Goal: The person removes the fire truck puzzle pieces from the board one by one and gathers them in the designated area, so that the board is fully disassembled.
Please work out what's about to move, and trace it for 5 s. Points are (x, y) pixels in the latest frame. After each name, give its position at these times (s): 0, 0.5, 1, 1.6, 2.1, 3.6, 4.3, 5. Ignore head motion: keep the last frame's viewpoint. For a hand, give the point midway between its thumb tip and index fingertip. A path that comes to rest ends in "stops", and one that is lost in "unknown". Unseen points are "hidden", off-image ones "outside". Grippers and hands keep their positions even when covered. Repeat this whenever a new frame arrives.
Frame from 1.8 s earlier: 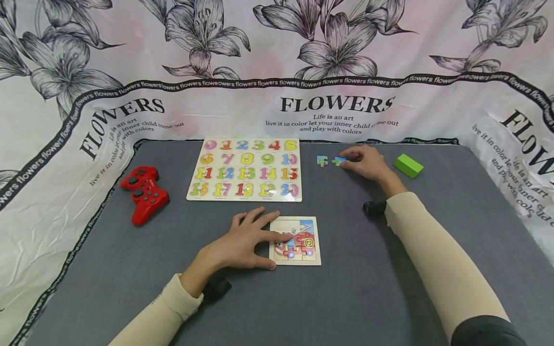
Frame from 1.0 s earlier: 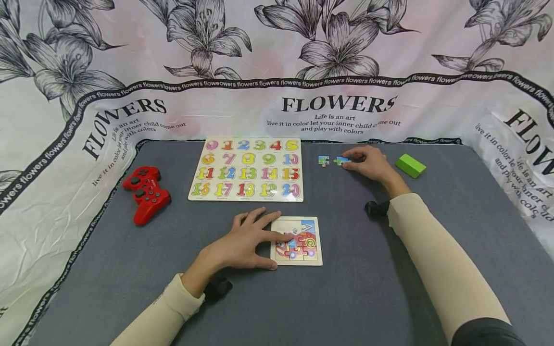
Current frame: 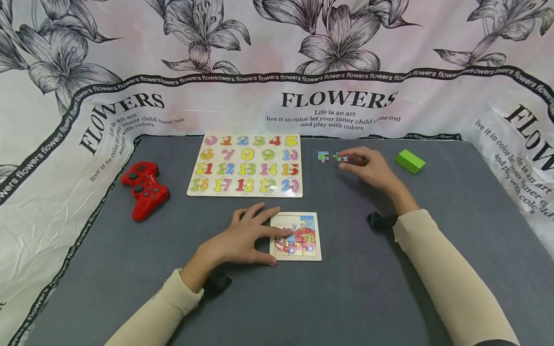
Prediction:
blue corner jigsaw piece with ladder: (306, 222) (306, 222) (306, 222) (308, 222) (309, 222) (310, 221) (312, 218) (356, 175)
right hand: (343, 162) (319, 206) (309, 227) (308, 229) (309, 230) (309, 223) (312, 218) (357, 175)

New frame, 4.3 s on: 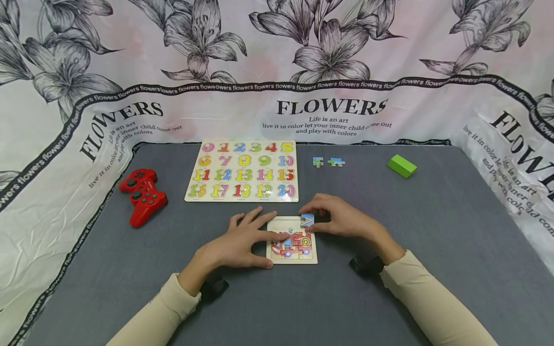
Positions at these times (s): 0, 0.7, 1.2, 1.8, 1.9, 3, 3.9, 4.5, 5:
blue corner jigsaw piece with ladder: (307, 220) (350, 179) (352, 170) (353, 166) stops
right hand: (308, 221) (351, 179) (353, 169) (354, 166) (354, 166) (355, 161) (307, 202) (292, 231) (286, 236)

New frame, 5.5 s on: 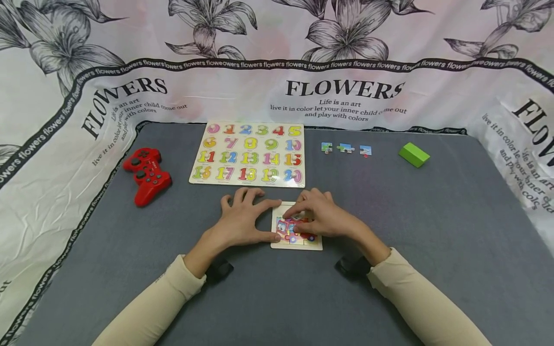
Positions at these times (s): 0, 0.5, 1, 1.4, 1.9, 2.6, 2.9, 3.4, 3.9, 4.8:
red truck cab jigsaw piece: (282, 226) (282, 226) (283, 225) (283, 223) (284, 222) (288, 210) (304, 191) (327, 174) (327, 169) (328, 168)
right hand: (293, 224) (294, 224) (293, 223) (292, 223) (288, 220) (295, 207) (310, 189) (332, 172) (332, 166) (333, 168)

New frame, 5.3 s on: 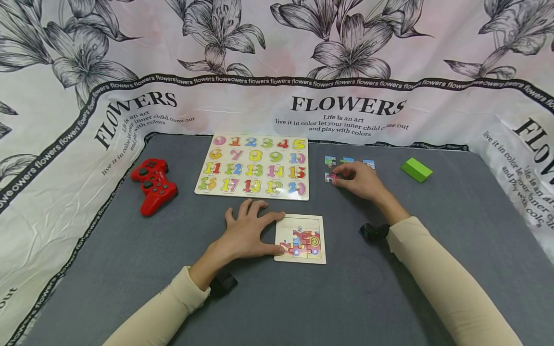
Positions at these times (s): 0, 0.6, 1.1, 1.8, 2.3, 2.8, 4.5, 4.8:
right hand: (336, 177) (336, 176) (336, 175) (345, 177) (325, 200) (312, 225) (306, 231) (306, 232)

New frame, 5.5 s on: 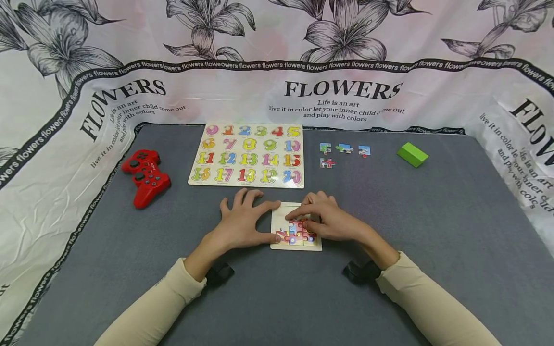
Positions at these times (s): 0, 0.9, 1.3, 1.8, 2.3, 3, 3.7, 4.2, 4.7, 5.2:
red and blue truck door jigsaw piece: (295, 227) (295, 226) (295, 226) (296, 226) (296, 224) (311, 203) (344, 176) (345, 169) stops
right hand: (300, 221) (296, 226) (296, 226) (296, 224) (297, 223) (314, 201) (345, 174) (345, 167) stops

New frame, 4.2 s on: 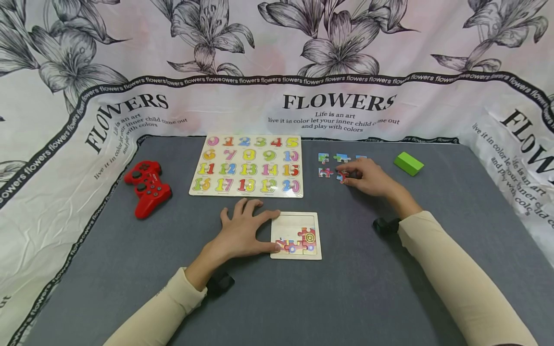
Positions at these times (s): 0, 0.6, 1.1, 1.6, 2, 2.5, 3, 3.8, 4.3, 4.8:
right hand: (343, 175) (344, 173) (344, 176) (343, 177) (343, 175) (346, 172) (356, 168) (322, 193) (309, 217) (307, 229)

